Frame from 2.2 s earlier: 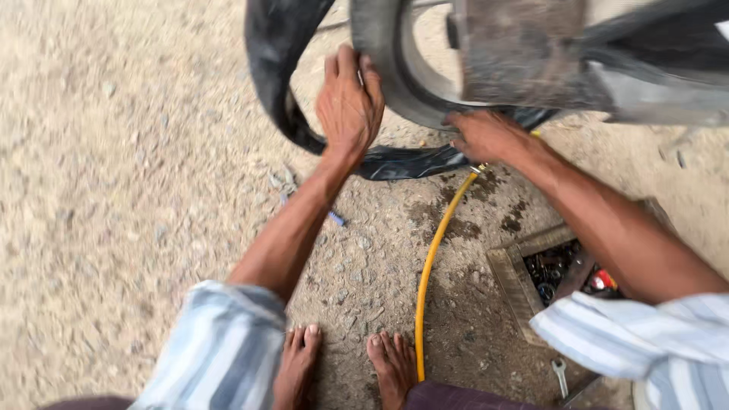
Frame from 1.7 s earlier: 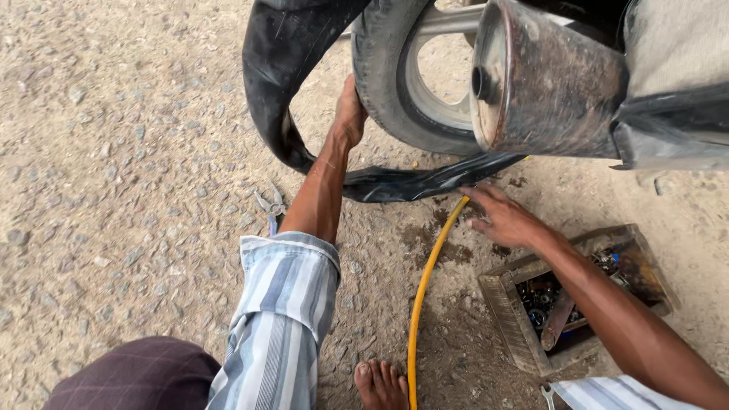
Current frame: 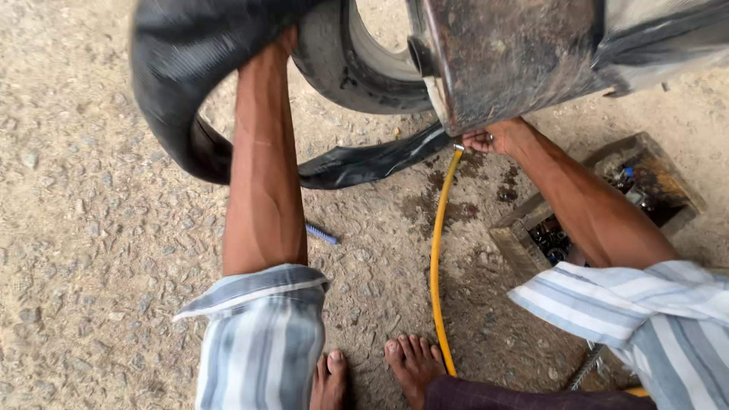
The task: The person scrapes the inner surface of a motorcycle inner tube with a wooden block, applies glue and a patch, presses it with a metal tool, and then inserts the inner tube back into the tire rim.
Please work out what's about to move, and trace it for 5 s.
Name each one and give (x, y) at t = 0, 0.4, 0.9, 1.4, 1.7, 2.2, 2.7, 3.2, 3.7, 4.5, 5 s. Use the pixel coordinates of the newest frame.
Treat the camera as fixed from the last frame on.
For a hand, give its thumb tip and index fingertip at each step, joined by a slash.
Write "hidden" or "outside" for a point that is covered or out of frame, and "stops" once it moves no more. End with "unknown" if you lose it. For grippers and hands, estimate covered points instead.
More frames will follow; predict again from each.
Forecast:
black rubber inner tube: (211, 159) (250, 162) (324, 170) (278, 145) (269, 126) (249, 12) (282, 24) (312, 34) (339, 44) (361, 48) (372, 43)
motorcycle tire: (336, 74) (347, 86) (288, 46) (288, 46) (288, 46) (277, 33) (266, 19) (282, 39) (295, 41) (310, 57) (316, 53)
left hand: outside (301, 58)/(312, 63) (299, 13)/outside (329, 374)/(320, 346) (356, 349)/(328, 318) (333, 47)/(297, 34) (289, 25)/outside (334, 51)/(333, 55) (357, 111)/(376, 78) (391, 112)/(391, 88) (395, 125)/(404, 90)
right hand: (463, 116)/(457, 129) (498, 94)/(490, 106) (473, 120)/(474, 142) (387, 362)/(383, 323) (392, 373)/(384, 332) (383, 365)/(384, 336) (473, 86)/(499, 63) (424, 47)/(447, 17) (447, 90)/(465, 60) (420, 89)/(443, 60) (410, 101)/(430, 71)

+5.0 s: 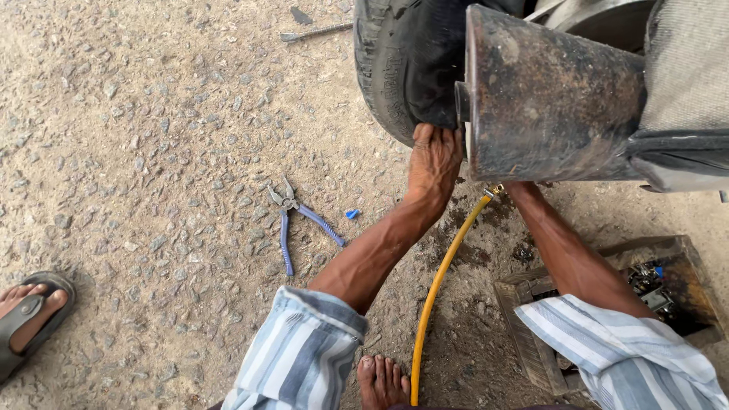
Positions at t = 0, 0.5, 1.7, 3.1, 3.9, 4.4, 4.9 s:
black rubber inner tube: (435, 74) (435, 78) (402, 81) (357, 38) (375, 61) (391, 68) (398, 68)
motorcycle tire: (382, 68) (379, 70) (366, 78) (369, 102) (385, 108) (392, 115) (401, 121)
left hand: (434, 155)/(452, 125) (440, 136)/(438, 130) (433, 132)/(429, 119) (448, 148)/(441, 145) (458, 147)/(451, 147) (453, 110)/(399, 136) (460, 121)/(397, 130)
right hand: (454, 137)/(482, 115) (455, 148)/(471, 134) (478, 151)/(494, 139) (438, 93)/(434, 92) (484, 140)/(483, 146) (485, 136)/(485, 142) (513, 97)/(512, 103)

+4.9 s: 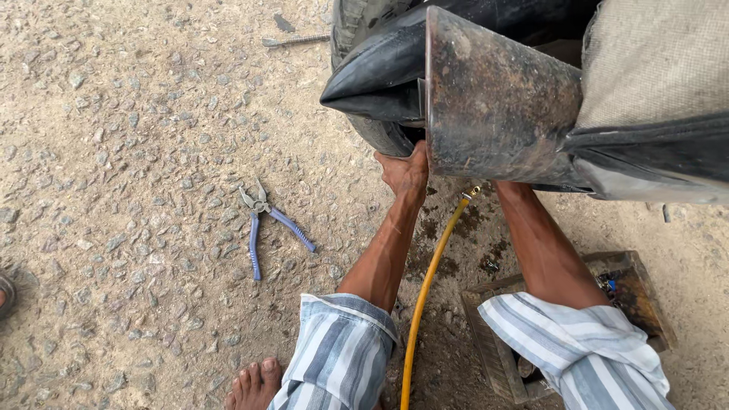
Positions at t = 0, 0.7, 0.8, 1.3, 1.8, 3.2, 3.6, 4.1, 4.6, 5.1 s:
black rubber inner tube: (374, 77) (378, 120) (377, 118) (366, 125) (367, 154) (392, 202) (409, 221) (409, 223) (406, 217) (419, 209)
motorcycle tire: (376, 131) (358, 56) (360, 53) (353, 53) (357, 52) (343, 81) (330, 45) (331, 21) (329, 3) hidden
left hand: (430, 132)/(370, 138) (439, 133)/(418, 128) (436, 136)/(412, 134) (411, 145)/(407, 146) (425, 138)/(414, 137) (307, 371)/(293, 372) (375, 375)/(363, 364) (368, 372)/(354, 367) (377, 376)/(366, 364) (430, 178)/(415, 169)
right hand: (481, 113)/(480, 118) (451, 115)/(453, 118) (452, 108)/(454, 111) (475, 87)/(478, 90) (460, 87)/(466, 89) (456, 95)/(466, 92) (458, 107)/(468, 102) (455, 105)/(468, 99) (463, 99)/(478, 91) (399, 241)/(386, 237)

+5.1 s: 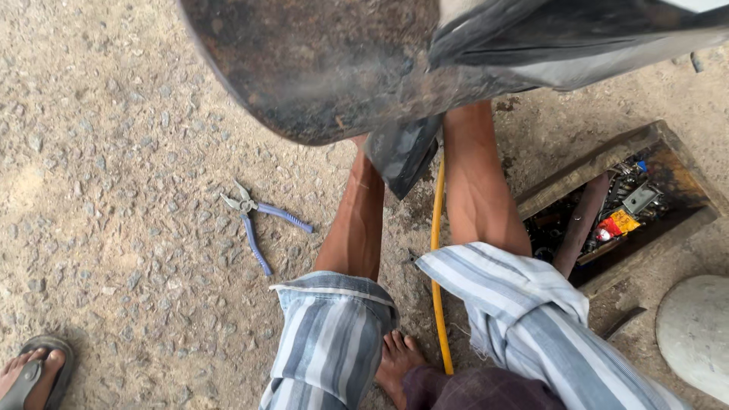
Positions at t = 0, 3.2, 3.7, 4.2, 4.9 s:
black rubber inner tube: (402, 154) (534, 78) (535, 76) (542, 76) (529, 81)
left hand: (401, 119)/(387, 113) (322, 26)/(330, 42) unknown
right hand: (391, 194)/(379, 193) (420, 60)/(420, 55) (426, 58)/(418, 58) (418, 66)/(417, 66) (460, 55)/(470, 43)

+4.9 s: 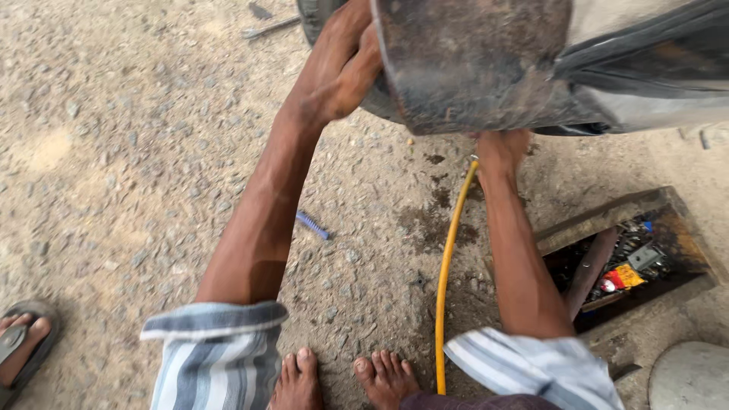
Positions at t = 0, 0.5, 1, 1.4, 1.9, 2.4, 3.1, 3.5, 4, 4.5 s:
black rubber inner tube: (564, 130) (345, 38) (381, 78) (360, 28) (363, 41) (360, 50) hidden hidden hidden hidden
motorcycle tire: (376, 97) (362, 91) (342, 62) (332, 51) (334, 54) (330, 53) (323, 67) (318, 60) (319, 41) (343, 24)
left hand: (379, 37)/outside (318, 29)/(322, 4) (304, 50)/(273, 19) (377, 85)/(390, 48) (365, 97)/(394, 76) (407, 119)/(403, 101) (417, 134)/(419, 119) (415, 140)/(415, 126) (419, 133)/(414, 126) (427, 129)/(422, 108)
right hand: (496, 96)/(506, 88) (574, 89)/(623, 99) (493, 110)/(530, 111) (514, 90)/(576, 98) (444, 108)/(463, 96) (444, 92)/(461, 75) (417, 123)/(429, 101) (397, 101)/(416, 82) (380, 62)/(401, 45) (362, 100)/(364, 67)

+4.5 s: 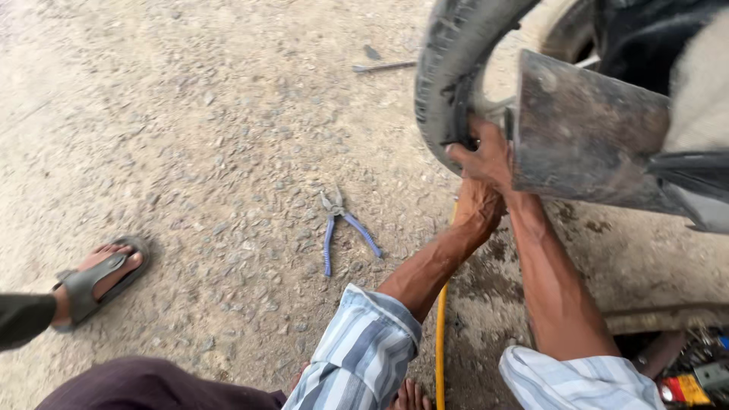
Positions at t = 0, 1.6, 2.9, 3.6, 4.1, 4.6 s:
motorcycle tire: (447, 80) (425, 68) (415, 107) (410, 98) (402, 96) (414, 105)
left hand: (499, 184)/(498, 164) (608, 84)/(615, 52) unknown
right hand: (446, 145)/(454, 118) (592, 196)/(580, 208) (673, 159)/(669, 165) (527, 155)/(535, 149) (528, 165)/(533, 159) (511, 147)/(515, 143)

